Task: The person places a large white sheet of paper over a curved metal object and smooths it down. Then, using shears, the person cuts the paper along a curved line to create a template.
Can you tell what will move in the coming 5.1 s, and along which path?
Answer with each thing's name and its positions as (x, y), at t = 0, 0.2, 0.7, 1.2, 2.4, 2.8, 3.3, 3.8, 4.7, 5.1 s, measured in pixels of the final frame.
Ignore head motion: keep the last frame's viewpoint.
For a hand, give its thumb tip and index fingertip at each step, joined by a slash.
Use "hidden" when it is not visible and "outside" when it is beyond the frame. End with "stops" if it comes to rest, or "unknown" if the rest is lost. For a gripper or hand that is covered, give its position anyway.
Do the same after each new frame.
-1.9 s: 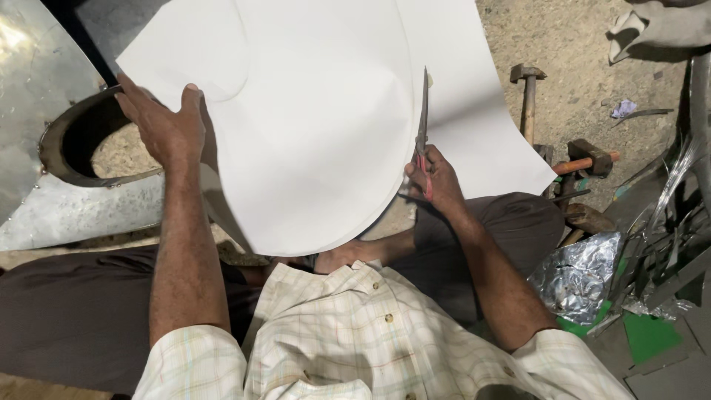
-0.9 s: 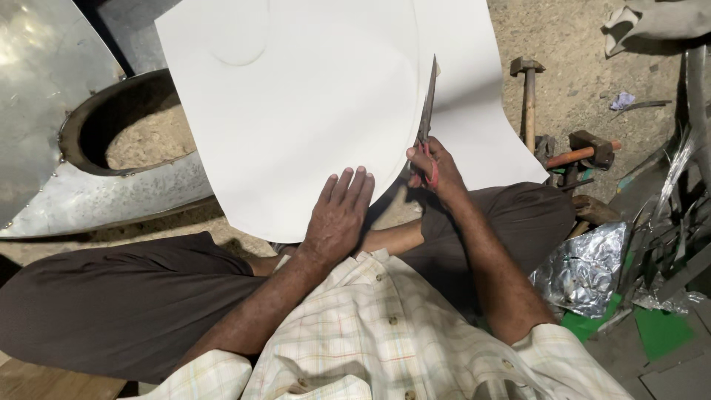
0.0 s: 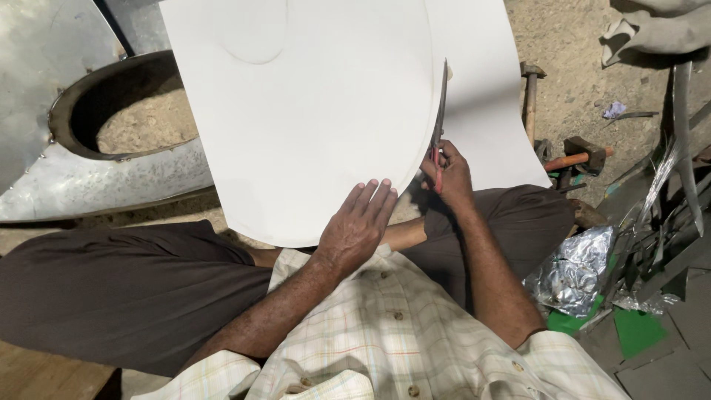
large white paper sheet: (317, 111) (317, 117) (314, 121) (319, 123) (323, 125) (324, 128) (323, 129) (317, 132) (326, 133) (332, 134)
red-handled shears: (439, 131) (440, 129) (442, 126) (446, 124) (451, 118) (453, 117) (456, 116) (455, 112) (462, 103) (467, 98)
left hand: (378, 219)/(388, 191) (381, 219)/(390, 191) (382, 218)/(391, 191) (382, 222)/(390, 195) (378, 233)/(387, 208) (377, 237)/(385, 212) (376, 241)/(384, 219) (370, 247)/(383, 227) (361, 256)/(379, 240) (361, 258)/(379, 243)
right hand: (419, 158)/(425, 151) (421, 157)/(427, 151) (422, 155)/(429, 148) (427, 153)/(434, 146) (431, 148)/(439, 142) (433, 146)/(442, 141) (437, 146)/(447, 140) (439, 142)/(447, 135) (445, 135)/(453, 128) (449, 130)/(456, 123)

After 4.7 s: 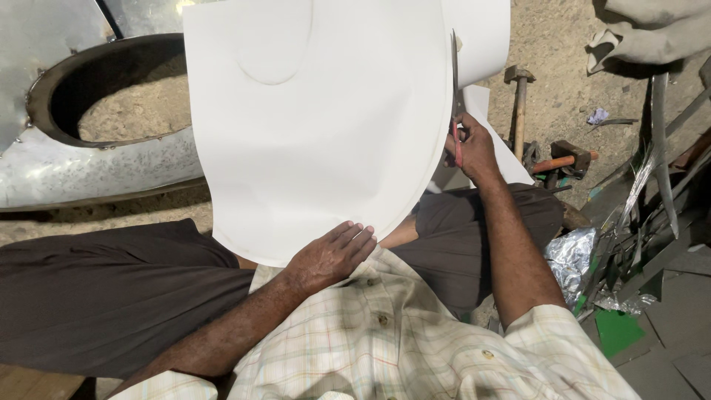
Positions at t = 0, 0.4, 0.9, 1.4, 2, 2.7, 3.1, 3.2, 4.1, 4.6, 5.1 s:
large white paper sheet: (320, 128) (327, 130) (332, 128) (338, 128) (337, 127) (336, 128) (337, 128) (337, 129) (351, 118) (352, 116) (292, 95)
red-handled shears: (455, 102) (461, 98) (469, 87) (476, 76) (476, 65) (478, 55) (479, 53) (479, 54) (481, 74) (490, 80) (444, 181)
left hand: (353, 253)/(372, 237) (354, 256)/(371, 240) (355, 255)/(371, 243) (354, 257)/(369, 247) (350, 258)/(367, 249) (346, 259)/(368, 251) (345, 262)/(367, 252) (344, 262)/(367, 251) (348, 264)/(361, 235) (229, 145)/(207, 136) outside
right hand: (439, 134)/(446, 128) (443, 129)/(449, 123) (452, 117)/(459, 112) (456, 109)/(464, 99) (459, 100)/(467, 92) (460, 86)/(468, 80) (461, 81)/(470, 76) (461, 82)/(470, 77) (447, 102)/(463, 87) (453, 109)/(468, 97) (408, 196)/(417, 191)

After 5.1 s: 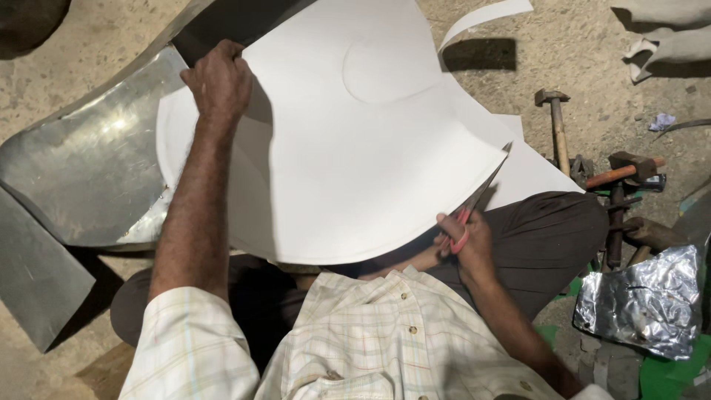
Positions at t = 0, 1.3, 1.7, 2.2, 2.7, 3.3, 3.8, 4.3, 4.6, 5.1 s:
large white paper sheet: (333, 144) (414, 143) (440, 126) (357, 144) (356, 142) (351, 145) (349, 136) (351, 143) (353, 143) (357, 154)
red-handled shears: (474, 200) (511, 172) (518, 159) (452, 173) (449, 170) (449, 264) (424, 247) (407, 239) (418, 251) (421, 249)
left hand: (237, 61)/(240, 54) (468, 112)/(463, 86) (439, 121)/(429, 76) (313, 148)/(307, 124) (349, 226)/(362, 190) (382, 226)/(370, 194) (359, 212)/(352, 194) (371, 215)/(383, 221) (370, 204)/(381, 208) (382, 212)/(390, 217)
right hand: (441, 217)/(451, 213) (498, 158)/(502, 150) (486, 160)/(499, 156) (416, 181)/(431, 186) (415, 180)/(425, 180) (450, 283)/(441, 287) (417, 277)/(420, 270) (400, 269)/(407, 268) (413, 284)/(418, 282) (417, 284)/(422, 280)

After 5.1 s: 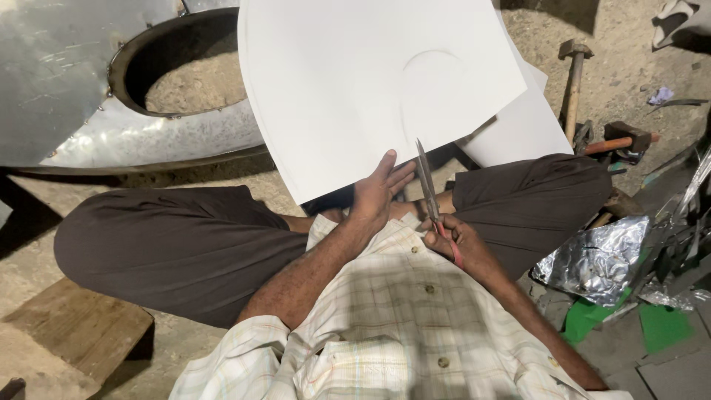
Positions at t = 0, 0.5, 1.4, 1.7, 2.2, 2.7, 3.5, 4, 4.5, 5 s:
large white paper sheet: (369, 78) (370, 84) (370, 85) (371, 87) (370, 93) (372, 95) (377, 98) stops
left hand: (392, 154)/(393, 160) (398, 158)/(399, 163) (397, 158)/(398, 165) (396, 159)/(396, 165) (396, 163)/(397, 169) (397, 164)/(401, 171) (403, 172)/(413, 184) (403, 173)/(412, 182) (407, 177)/(415, 187) (409, 178)/(418, 186)

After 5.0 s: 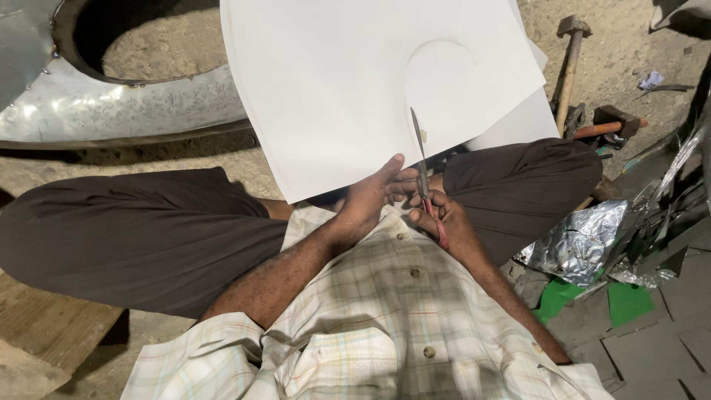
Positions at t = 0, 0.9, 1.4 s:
left hand: (398, 158)/(408, 167) (384, 188)/(385, 149) (376, 184)/(388, 153)

